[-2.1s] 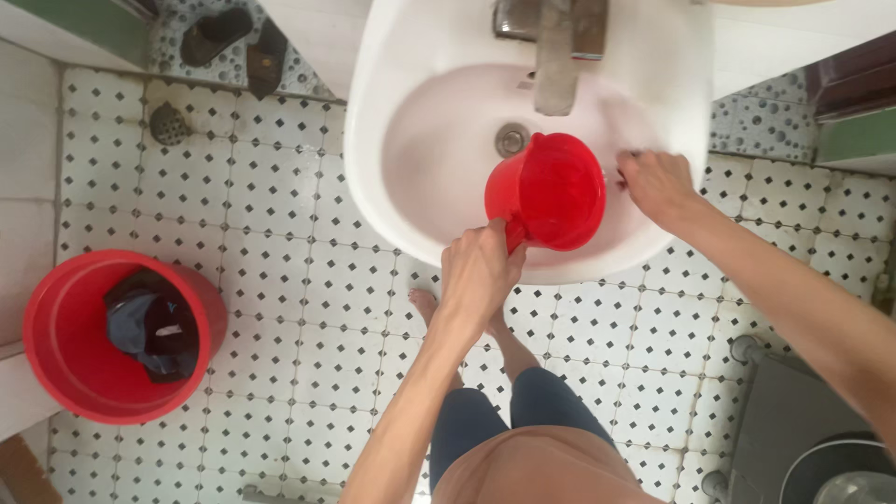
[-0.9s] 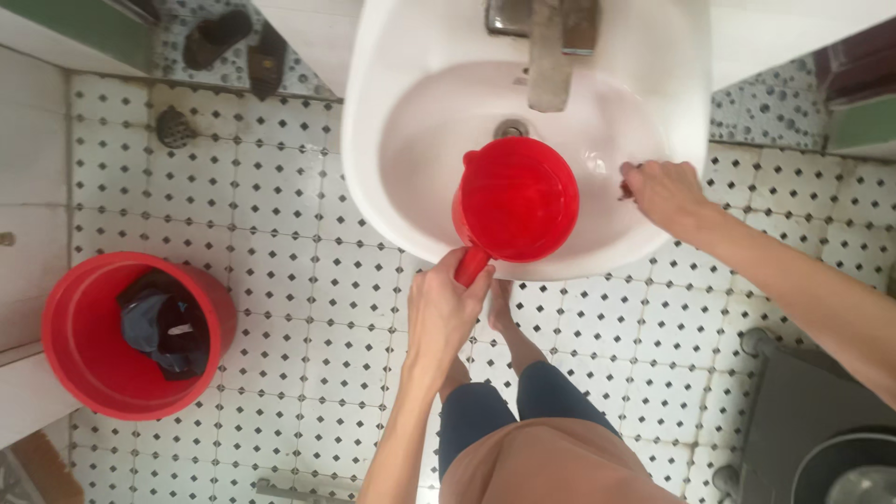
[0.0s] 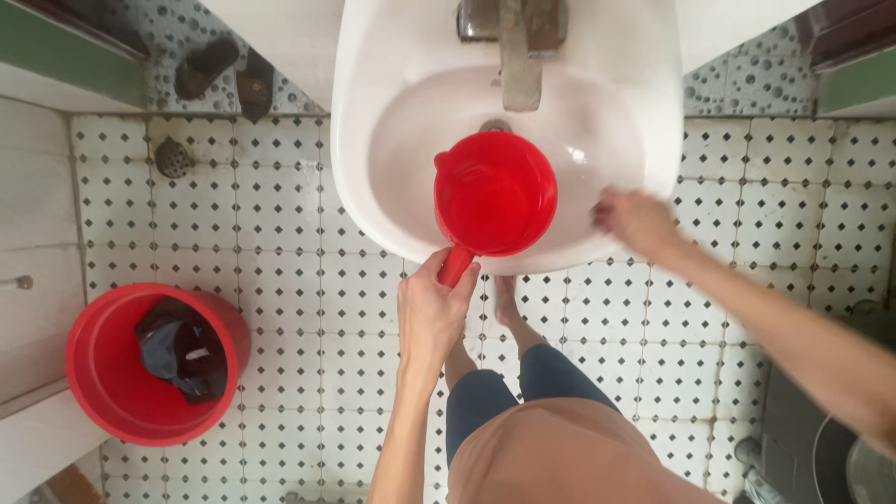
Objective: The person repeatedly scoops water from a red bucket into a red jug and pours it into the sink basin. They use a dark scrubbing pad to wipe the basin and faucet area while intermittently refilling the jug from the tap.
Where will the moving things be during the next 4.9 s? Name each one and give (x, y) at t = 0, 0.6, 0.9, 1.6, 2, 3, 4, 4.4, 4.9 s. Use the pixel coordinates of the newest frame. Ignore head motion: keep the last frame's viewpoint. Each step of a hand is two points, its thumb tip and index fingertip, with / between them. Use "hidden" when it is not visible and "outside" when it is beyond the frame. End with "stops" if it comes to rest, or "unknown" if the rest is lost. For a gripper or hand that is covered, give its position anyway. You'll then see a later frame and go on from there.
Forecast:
red plastic jug: (496, 195) (517, 212) (527, 220) (542, 209) (526, 207) (512, 234) (458, 208) (476, 210) (470, 198)
dark red scrubbing pad: (601, 214) hidden hidden (590, 222) (624, 186) (569, 238) (555, 215) (517, 189) (604, 162)
left hand: (471, 272)/(458, 261) (478, 227)/(466, 210) (496, 212)/(483, 199) (519, 273)/(501, 263) (508, 270)/(491, 259) (469, 285)/(459, 263) (425, 275)/(412, 262) (440, 270)/(423, 256) (443, 268)/(429, 254)
right hand: (604, 214)/(602, 215) (562, 193)/(559, 184) (563, 237)/(557, 223) (598, 208)/(596, 211) (619, 207)/(620, 205) (571, 237)/(577, 236) (564, 211)/(559, 207) (516, 184)/(515, 184) (611, 153)/(619, 152)

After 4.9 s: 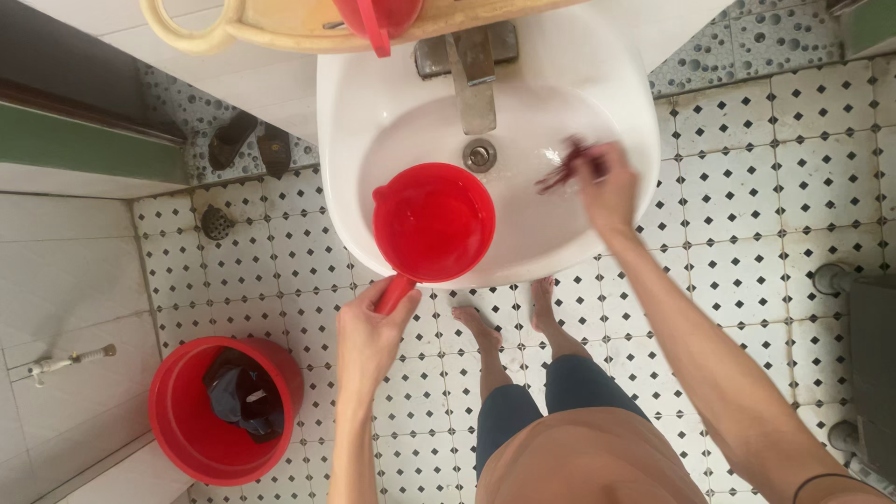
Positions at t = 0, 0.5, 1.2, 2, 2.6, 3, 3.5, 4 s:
red plastic jug: (434, 223) (564, 173) (567, 84) (580, 87) (580, 101) (577, 107) (454, 200) (316, 76)
dark red scrubbing pad: (577, 162) (580, 75) (553, 39) outside hidden hidden hidden outside
left hand: (414, 293)/(404, 281) (553, 236)/(540, 241) (569, 166)/(555, 171) (578, 171)/(569, 168) (583, 176)/(571, 173) (584, 188)/(570, 185) (442, 282)/(443, 265) (327, 124)/(329, 137)
right hand: (582, 153)/(589, 151) (583, 84)/(587, 79) outside outside outside outside outside outside

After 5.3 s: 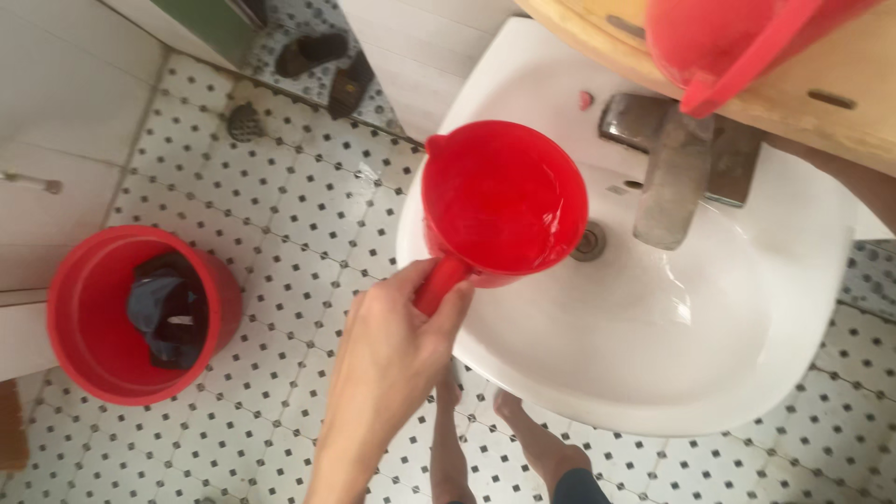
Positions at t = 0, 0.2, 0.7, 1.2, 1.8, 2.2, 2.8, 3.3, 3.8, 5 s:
red plastic jug: (503, 200) (493, 206) (509, 230) (499, 241) (460, 281) (444, 297) (367, 338) (465, 313) (577, 231) (603, 197)
dark red scrubbing pad: hidden hidden (771, 203) (691, 254) (561, 159) (557, 164) (520, 161) (644, 241) (638, 233) hidden
left hand: (459, 278)/(446, 258) (457, 292)/(445, 283) (471, 311)/(461, 302) (468, 321)/(455, 310) (426, 379)/(427, 352) (404, 394)/(407, 366) (344, 450)/(347, 413) (424, 404)/(424, 375) (547, 298)/(525, 291) (567, 269)/(539, 271)
right hand: (671, 83)/(665, 78) (702, 95)/(696, 89) (755, 203)/(755, 195) (689, 242)/(687, 235) (560, 155)/(572, 143) (555, 152)/(570, 153) (537, 151)/(541, 142) (646, 221)/(653, 216) (660, 229)/(647, 219) (603, 158)/(650, 112)

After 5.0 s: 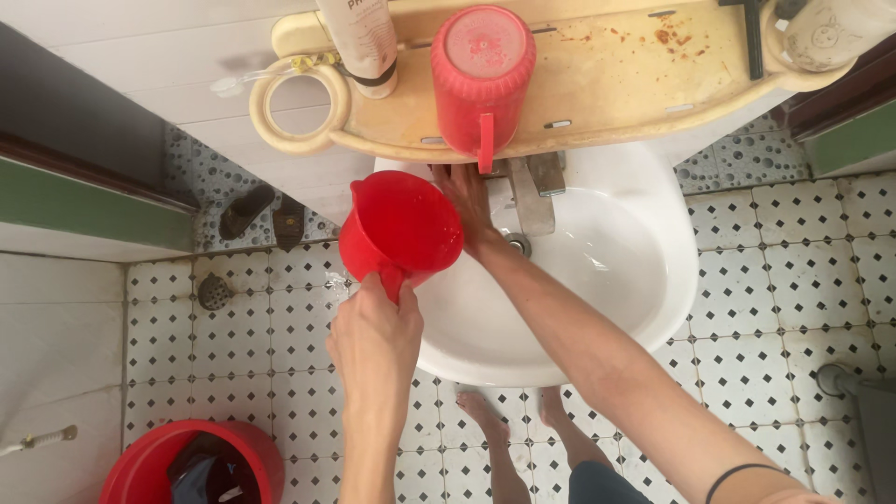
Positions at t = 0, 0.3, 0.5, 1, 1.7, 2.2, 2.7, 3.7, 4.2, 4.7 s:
red plastic jug: (402, 227) (402, 234) (382, 275) (403, 295) (458, 237) (456, 217) (440, 263) (428, 301) (425, 302) (399, 309)
dark red scrubbing pad: hidden hidden hidden (458, 237) (518, 200) (526, 195) (511, 189) (513, 188) (496, 157) (505, 182)
left hand: (401, 288)/(389, 299) (391, 309)/(385, 309) (376, 355)/(370, 344) (399, 381)/(393, 366) (465, 290)/(456, 303) (468, 268)/(463, 276) (437, 316)/(426, 319) (426, 364)/(427, 358) (424, 379)/(423, 367) (400, 388)/(397, 378)
right hand: (420, 191)/(429, 147) (427, 187)/(432, 162) (435, 191)/(430, 185) (465, 244)/(455, 228) (522, 203)/(518, 192) (523, 207)/(516, 185) (521, 198)/(515, 185) (507, 186)/(503, 174) (511, 178)/(504, 166) (510, 193)/(502, 180)

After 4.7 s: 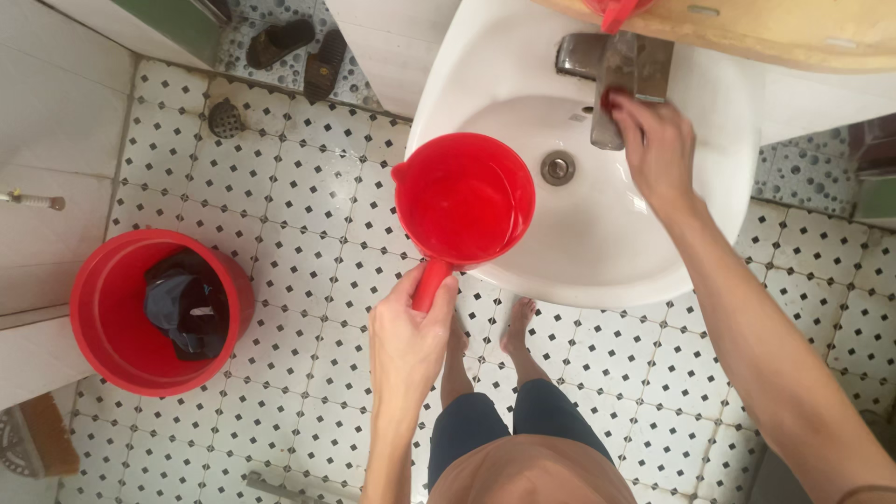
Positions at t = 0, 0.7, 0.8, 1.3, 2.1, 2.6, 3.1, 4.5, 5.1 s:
red plastic jug: (465, 200) (459, 197) (463, 207) (478, 195) (476, 193) (539, 98) (536, 168) (464, 203) (457, 206)
dark red scrubbing pad: (612, 101) (599, 89) (607, 125) (619, 75) (595, 102) (627, 130) (579, 210) (512, 205) (514, 257)
left hand: (445, 282)/(438, 272) (445, 285)/(434, 273) (449, 285)/(440, 276) (463, 282)/(456, 269) (459, 265)/(453, 253) (530, 165)/(523, 174) (510, 235)/(486, 235) (437, 283)/(420, 261) (433, 279)/(419, 262)
right hand: (611, 116)/(608, 98) (605, 121)/(603, 104) (608, 125)/(610, 106) (627, 99)/(634, 97) (588, 111)/(587, 92) (628, 127)/(629, 117) (600, 202)/(587, 199) (521, 214)/(517, 211) (511, 224)/(505, 215)

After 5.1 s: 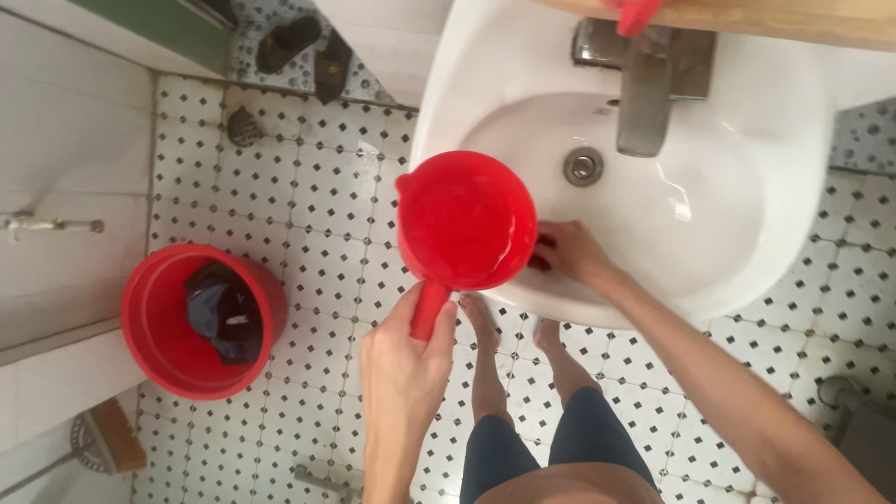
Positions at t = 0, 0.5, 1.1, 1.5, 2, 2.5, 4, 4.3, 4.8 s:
red plastic jug: (466, 221) (450, 211) (428, 225) (417, 232) (410, 234) (414, 238) (394, 242) (385, 253) (373, 252)
dark red scrubbing pad: (540, 251) (551, 163) (514, 230) (488, 209) (479, 208) (480, 192) (471, 194) (458, 150) (465, 169)
left hand: (445, 305)/(431, 283) (434, 300)/(425, 280) (421, 317)/(403, 297) (414, 336)/(403, 318) (408, 335)/(392, 315) (413, 315)/(392, 298) (400, 349)/(389, 331) (390, 354)/(378, 334) (386, 353)/(372, 330)
right hand: (535, 215)/(528, 206) (550, 181)/(549, 180) (510, 223)/(512, 228) (492, 210)/(497, 209) (482, 208)/(484, 208) (481, 181)/(488, 180) (475, 196)/(479, 197) (452, 157)/(456, 160) (465, 174)/(465, 171)

